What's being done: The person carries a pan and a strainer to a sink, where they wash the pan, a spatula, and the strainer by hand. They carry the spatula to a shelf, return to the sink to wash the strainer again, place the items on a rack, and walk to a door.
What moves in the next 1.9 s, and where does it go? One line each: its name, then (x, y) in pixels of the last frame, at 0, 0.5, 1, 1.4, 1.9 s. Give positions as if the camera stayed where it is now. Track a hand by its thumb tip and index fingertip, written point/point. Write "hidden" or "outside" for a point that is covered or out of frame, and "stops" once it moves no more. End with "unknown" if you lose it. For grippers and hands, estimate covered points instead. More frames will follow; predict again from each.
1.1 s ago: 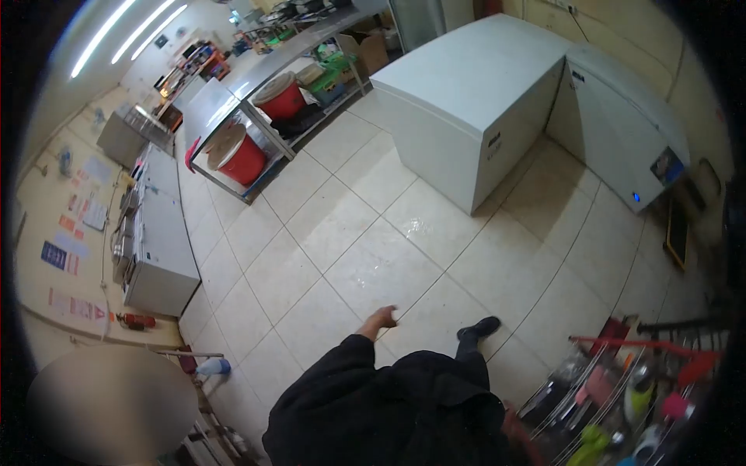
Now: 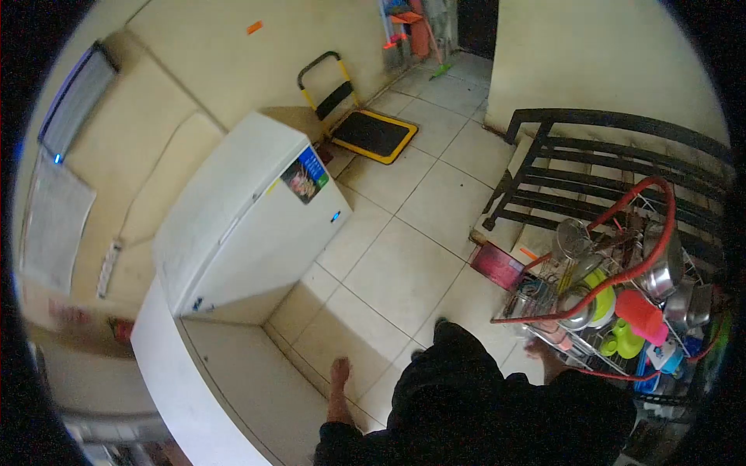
left hand: (348, 362)/(350, 363) outside outside outside outside
right hand: (528, 342)/(521, 344) (475, 249)/(475, 247) (462, 145)/(459, 144) (485, 146)/(479, 148) (475, 57)/(475, 59)

